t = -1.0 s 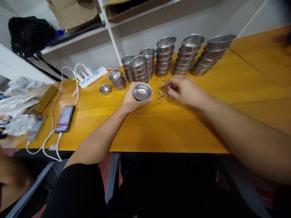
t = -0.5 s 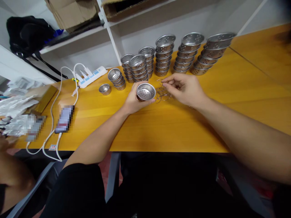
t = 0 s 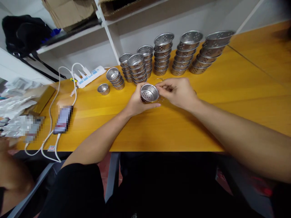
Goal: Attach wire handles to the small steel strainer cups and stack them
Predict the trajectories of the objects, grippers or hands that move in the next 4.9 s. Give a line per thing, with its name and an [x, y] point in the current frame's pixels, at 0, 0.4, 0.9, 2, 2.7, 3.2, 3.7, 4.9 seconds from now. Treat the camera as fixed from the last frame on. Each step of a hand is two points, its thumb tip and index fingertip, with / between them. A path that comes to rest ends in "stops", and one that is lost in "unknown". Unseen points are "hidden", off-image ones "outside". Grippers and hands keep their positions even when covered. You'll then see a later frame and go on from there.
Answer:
small perforated steel strainer cup: [149, 94] [151, 94] [150, 95] [148, 93] [147, 92] [147, 92] [90, 76] [99, 86]
thin curved wire handle: [157, 88] [154, 91] [153, 95] [154, 91] [152, 90] [148, 91] hidden hidden
left hand: [159, 107]/[149, 85] [161, 105]/[150, 86] [158, 106]/[153, 88] [156, 103]/[149, 85] [155, 102]/[148, 83] [155, 104]/[149, 84] [99, 75]/[87, 70] [122, 83]/[106, 71]
right hand: [153, 90]/[154, 92] [155, 90]/[152, 90] [153, 100]/[158, 96] [157, 93]/[154, 91] [156, 98]/[150, 92] [155, 103]/[145, 96] [161, 91]/[155, 81] [161, 90]/[155, 84]

